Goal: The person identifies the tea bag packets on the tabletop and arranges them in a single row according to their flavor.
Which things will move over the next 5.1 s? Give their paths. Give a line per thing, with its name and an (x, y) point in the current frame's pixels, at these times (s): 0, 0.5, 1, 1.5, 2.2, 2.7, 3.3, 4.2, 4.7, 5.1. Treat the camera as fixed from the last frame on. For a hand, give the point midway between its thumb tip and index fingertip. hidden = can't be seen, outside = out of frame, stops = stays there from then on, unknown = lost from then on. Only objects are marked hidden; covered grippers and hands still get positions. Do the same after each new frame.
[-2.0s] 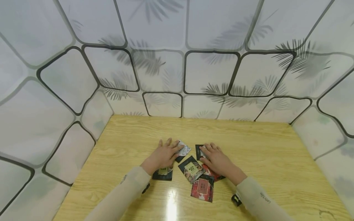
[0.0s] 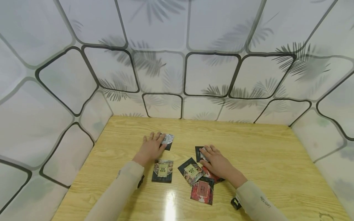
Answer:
white and black tea packet: (165, 141) (161, 138) (159, 135) (156, 132) stops
white and black tea packet: (205, 155) (205, 155) (205, 155) (205, 155) (205, 155) (205, 153) (200, 149) (191, 146) (187, 144) (185, 142)

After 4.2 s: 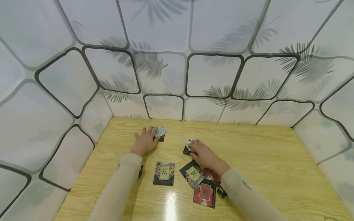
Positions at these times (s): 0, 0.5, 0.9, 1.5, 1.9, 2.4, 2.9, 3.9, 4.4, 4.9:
white and black tea packet: (192, 148) (189, 146) (186, 144) (182, 140) (179, 137) (177, 136) stops
right hand: (189, 149) (185, 147) (183, 145) (178, 141) (175, 138) (174, 136) (172, 136) (173, 136) (169, 146) (162, 165)

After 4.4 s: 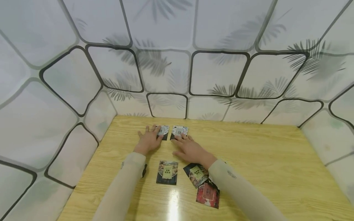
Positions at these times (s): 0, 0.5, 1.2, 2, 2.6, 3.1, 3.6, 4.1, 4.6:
green-label black tea packet: (167, 173) (167, 173) (168, 172) (177, 161) (189, 156) (195, 152) (198, 147) (198, 142) (198, 139)
right hand: (172, 145) (165, 165) (163, 177) (173, 165) (184, 159) (191, 154) (193, 150) (194, 145) (192, 141)

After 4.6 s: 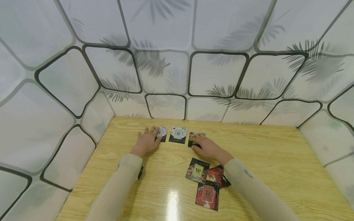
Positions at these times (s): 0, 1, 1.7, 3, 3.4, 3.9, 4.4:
green-label black tea packet: (198, 171) (198, 171) (198, 171) (198, 171) (198, 171) (202, 167) (208, 163)

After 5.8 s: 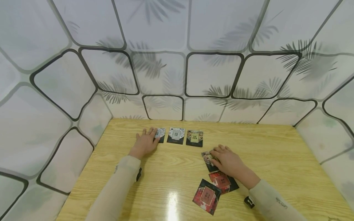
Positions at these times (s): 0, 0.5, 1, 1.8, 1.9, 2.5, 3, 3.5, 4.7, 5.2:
green-label black tea packet: (212, 161) (213, 159) (215, 153) (215, 147) (215, 146) (215, 143) (215, 142) stops
right hand: (209, 156) (209, 156) (210, 151) (210, 144) (211, 143) (210, 141) (210, 139) (210, 138) (212, 142) (214, 159)

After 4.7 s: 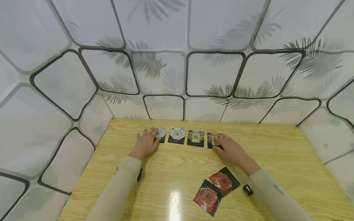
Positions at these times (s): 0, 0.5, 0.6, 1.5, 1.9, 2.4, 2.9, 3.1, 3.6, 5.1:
red and black tea packet: (224, 181) (224, 181) (224, 181) (224, 181) (226, 180) (228, 178) (230, 178) (232, 175) (236, 168) (237, 150)
right hand: (213, 142) (215, 160) (215, 164) (216, 181) (219, 177) (223, 173) (222, 174) (225, 171) (231, 165) (232, 147)

